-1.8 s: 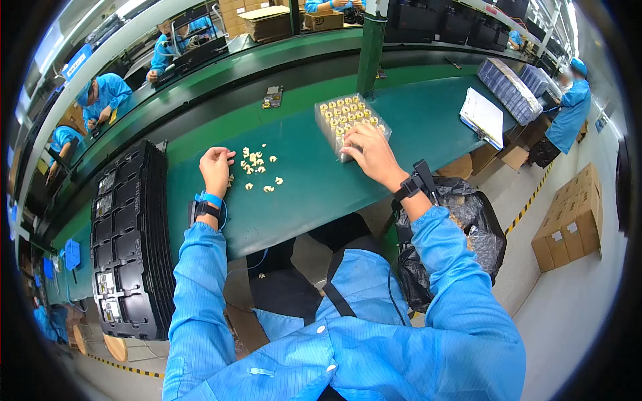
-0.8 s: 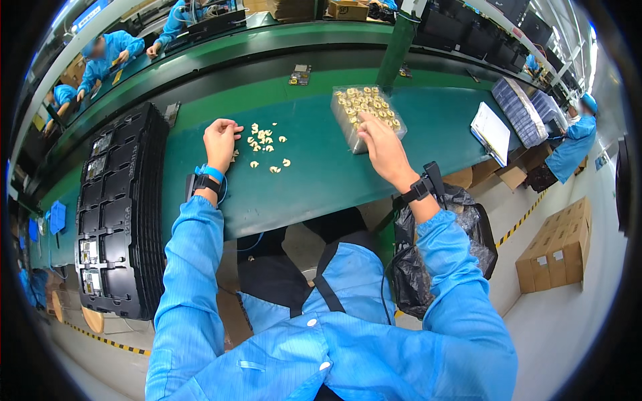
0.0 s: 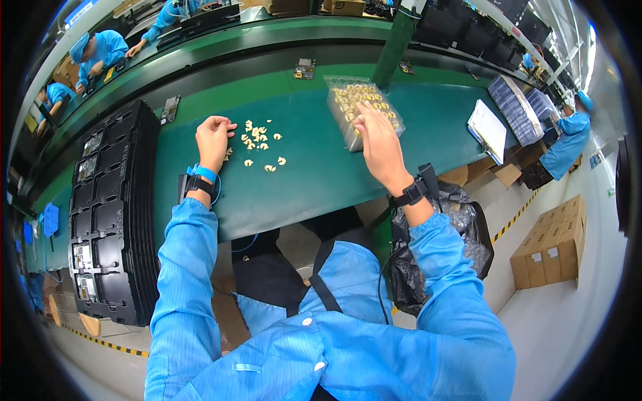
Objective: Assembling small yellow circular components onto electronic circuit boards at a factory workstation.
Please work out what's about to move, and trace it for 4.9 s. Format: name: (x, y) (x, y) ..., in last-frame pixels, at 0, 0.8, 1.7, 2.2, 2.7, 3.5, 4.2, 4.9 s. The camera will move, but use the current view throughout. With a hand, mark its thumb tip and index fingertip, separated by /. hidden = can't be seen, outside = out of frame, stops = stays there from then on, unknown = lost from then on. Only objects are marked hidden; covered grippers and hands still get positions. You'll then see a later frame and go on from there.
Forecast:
clear plastic blister tray: (363, 104) (363, 106) (365, 98) (362, 98) (363, 97) (361, 91) (374, 89) (357, 91)
left hand: (226, 122)/(229, 122) (223, 118)/(227, 117) (354, 109)/(356, 114) (352, 111)/(354, 115) (358, 111)/(355, 112) (356, 108)/(353, 96) (350, 88)/(347, 95) (319, 80)/(340, 92)
right hand: (361, 130)/(360, 116) (361, 133)/(360, 125) (394, 108)/(393, 94) (394, 115)/(391, 97) (388, 109)/(391, 107) (388, 108)/(386, 111) (403, 92)/(403, 105) (386, 94)/(391, 106)

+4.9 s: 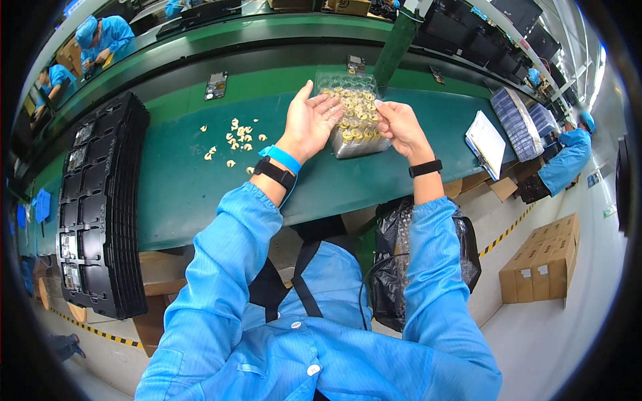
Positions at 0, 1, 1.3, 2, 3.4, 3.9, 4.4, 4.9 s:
clear plastic blister tray: (348, 97) (270, 122) (271, 112) (271, 128) (278, 119) (268, 113) stops
left hand: (309, 84)/(331, 97) (247, 127)/(240, 115) (242, 131)/(232, 122) (254, 143)/(253, 140) (257, 143)/(256, 137) (254, 139)/(249, 134) stops
right hand: (379, 103)/(383, 116) (295, 126)/(301, 133) (297, 120)/(298, 128) (298, 135)/(307, 111) (296, 143)/(303, 146) (292, 147)/(291, 147) (294, 139)/(300, 129) (290, 145)/(299, 141)

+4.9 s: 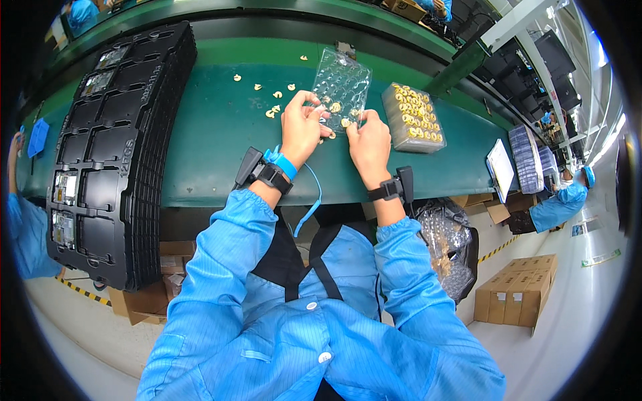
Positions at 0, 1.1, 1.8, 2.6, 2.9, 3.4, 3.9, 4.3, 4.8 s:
clear plastic blister tray: (340, 87) (340, 83) (350, 85) (450, 131) (486, 181) (373, 96) (477, 250) (440, 243) (440, 243)
left hand: (322, 111)/(318, 105) (321, 107)/(318, 99) (335, 115)/(334, 108) (322, 101)/(325, 105) (321, 102)/(324, 105) (316, 102)/(318, 105) (305, 93)/(310, 91) (291, 92)/(304, 91) (321, 62)/(326, 68)
right hand: (354, 125)/(363, 125) (350, 117)/(351, 117) (346, 109)/(356, 106) (448, 151)/(447, 148) (475, 198)/(469, 196) (379, 113)/(375, 115) (477, 260)/(484, 257) (440, 249)/(444, 253) (473, 226)/(485, 220)

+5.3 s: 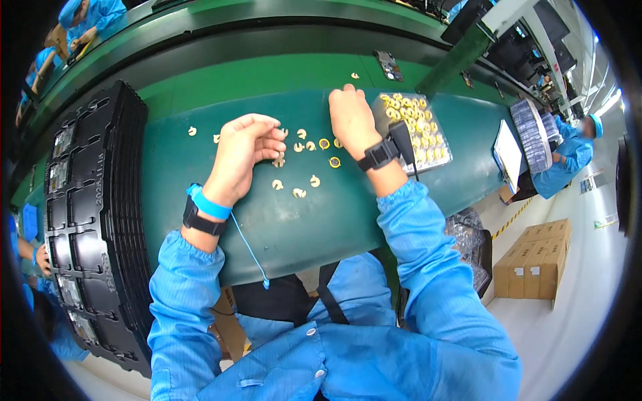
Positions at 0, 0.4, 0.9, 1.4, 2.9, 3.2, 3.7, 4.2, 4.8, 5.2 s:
yellow-rimmed coin cell: (318, 97) (298, 94) (271, 111) (278, 110) (280, 117) (258, 105) (283, 115) (493, 83) (487, 100) (481, 116)
left hand: (269, 123)/(279, 125) (282, 121)/(294, 133) (267, 112)/(276, 118) (273, 117)/(278, 114) (275, 126)/(281, 117) (251, 113)/(258, 106) (275, 127)/(273, 114) (262, 123)/(265, 120) (275, 136)/(279, 134) (314, 169)/(319, 150)
right hand: (343, 110)/(342, 106) (309, 101)/(312, 97) (291, 118)/(289, 109) (287, 118)/(287, 112) (286, 129)/(287, 124) (288, 134)/(292, 138) (294, 113)/(288, 122) (476, 95)/(490, 89) (457, 81)/(482, 77) (439, 157)/(476, 125)

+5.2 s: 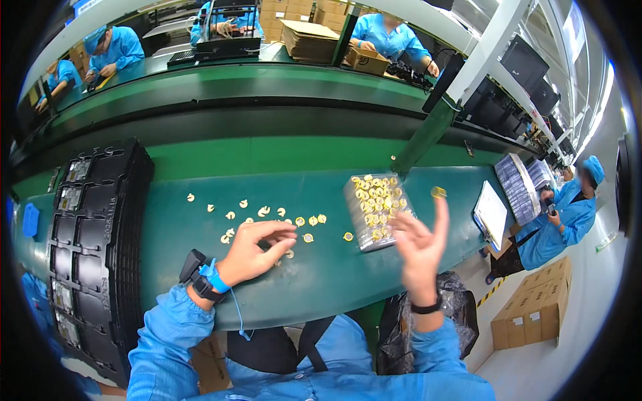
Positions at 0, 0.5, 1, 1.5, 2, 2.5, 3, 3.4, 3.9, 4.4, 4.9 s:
yellow-rimmed coin cell: (438, 192) (245, 152) (274, 155) (231, 201) (234, 206) (233, 210) (234, 212) (235, 214) (236, 215) (240, 214) (243, 217)
black circuit board: (284, 233) (205, 176) (236, 170) (250, 178) (253, 186) (250, 191) (252, 192) (253, 194) (252, 194) (250, 200) (254, 202)
left hand: (289, 246)/(294, 231) (262, 215)/(255, 189) (251, 203)/(256, 188) stops
right hand: (398, 235)/(439, 200) (249, 203)/(290, 152) (278, 188)/(304, 156) (264, 201)/(264, 203) (262, 202)/(265, 203) (262, 201)/(261, 201) (261, 202)/(264, 202) (261, 201)/(264, 200) (263, 201)/(265, 200) (266, 198)/(275, 193) (265, 202)/(279, 195)

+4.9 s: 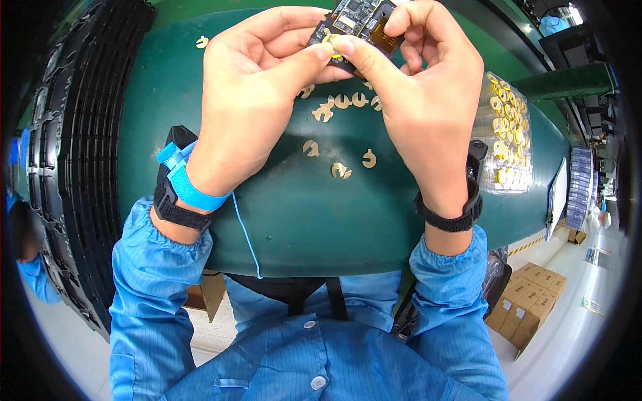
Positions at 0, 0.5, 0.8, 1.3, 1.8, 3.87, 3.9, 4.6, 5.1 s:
yellow-rimmed coin cell: (334, 47) (347, 50) (318, 13) outside hidden hidden hidden hidden hidden
black circuit board: (361, 24) (367, 24) outside outside hidden hidden hidden hidden hidden
yellow-rimmed coin cell: hidden hidden hidden hidden hidden (362, 32) (355, 29) (335, 49) (302, 13)
beige adhesive backing paper: hidden hidden hidden hidden hidden hidden hidden (337, 68) (346, 51)
left hand: (330, 48)/(334, 19) (329, 44)/(339, 21) (323, 37)/(332, 19) (308, 36)/(302, 26) (319, 55)/(327, 41) (346, 50)/(352, 26) (341, 45)/(347, 23) (331, 50)/(341, 38) (296, 20)/(309, 18)
right hand: (355, 46)/(392, 42) (355, 45)/(391, 41) (368, 27)/(411, 20) (355, 10)/(378, 10) (509, 92)/(504, 83) (379, 53)/(369, 48) (365, 50)/(356, 45) (349, 69)/(353, 69) (357, 59)/(362, 68)

